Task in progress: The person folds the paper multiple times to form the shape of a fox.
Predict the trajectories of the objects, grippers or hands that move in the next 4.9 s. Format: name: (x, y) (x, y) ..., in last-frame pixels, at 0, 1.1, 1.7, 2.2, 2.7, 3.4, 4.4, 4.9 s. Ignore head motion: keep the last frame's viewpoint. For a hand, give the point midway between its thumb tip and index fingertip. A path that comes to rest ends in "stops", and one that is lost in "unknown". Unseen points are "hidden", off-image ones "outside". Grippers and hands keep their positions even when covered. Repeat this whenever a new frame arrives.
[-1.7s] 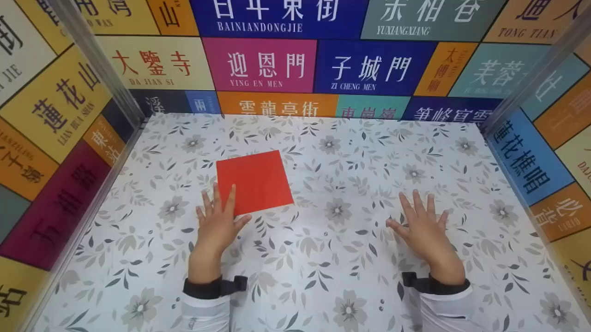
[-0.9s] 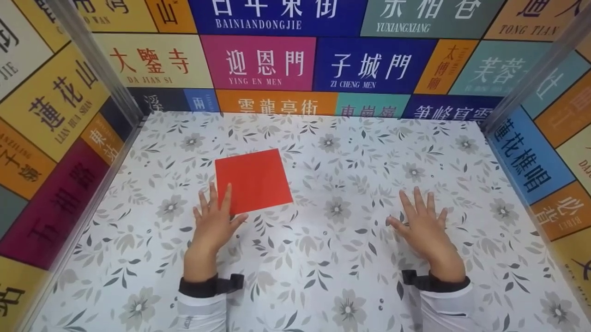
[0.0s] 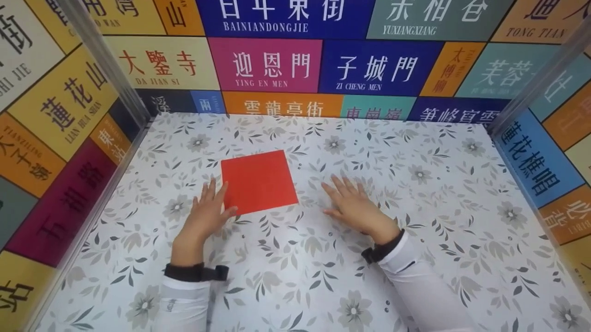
red paper sheet: (260, 182) (258, 183) (258, 183) (263, 184) (276, 188) (306, 193) (330, 217) (332, 228)
left hand: (237, 192) (238, 182) (235, 174) (240, 179) (254, 182) (283, 190) (303, 213) (303, 224)
right hand: (329, 193) (290, 197) (289, 200) (294, 200) (310, 200) (342, 207) (368, 234) (372, 245)

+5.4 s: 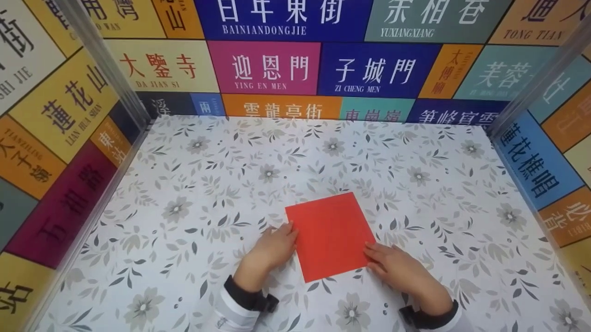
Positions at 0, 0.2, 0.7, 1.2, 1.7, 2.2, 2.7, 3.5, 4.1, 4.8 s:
left hand: (303, 233) (302, 236) (303, 239) (302, 238) (286, 223) stops
right hand: (371, 253) (370, 255) (370, 254) (370, 255) (371, 255) (371, 256) (370, 259) (376, 247) (385, 247) (381, 250)

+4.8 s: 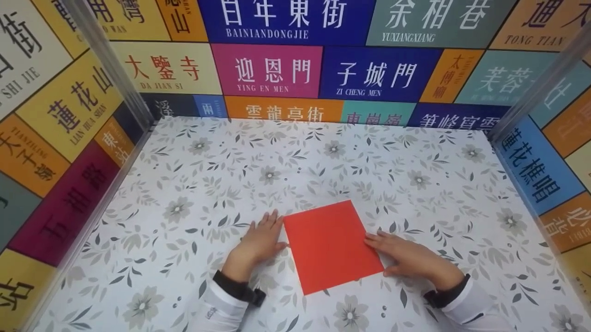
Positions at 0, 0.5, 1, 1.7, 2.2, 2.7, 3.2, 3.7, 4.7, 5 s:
right hand: (380, 252) (375, 251) (374, 251) (372, 251) (370, 248) (371, 243) (371, 244) (373, 244) (360, 232) (353, 226)

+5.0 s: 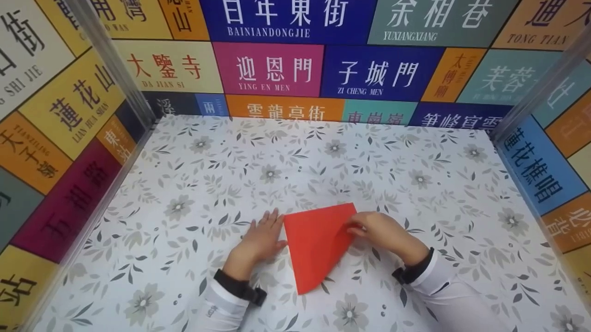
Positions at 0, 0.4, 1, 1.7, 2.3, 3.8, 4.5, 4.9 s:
red paper sheet: (319, 243) (316, 242) (312, 240) (309, 238) stops
right hand: (353, 225) (342, 216) (327, 210) (312, 212) (311, 213) (304, 207) (313, 232) (311, 233)

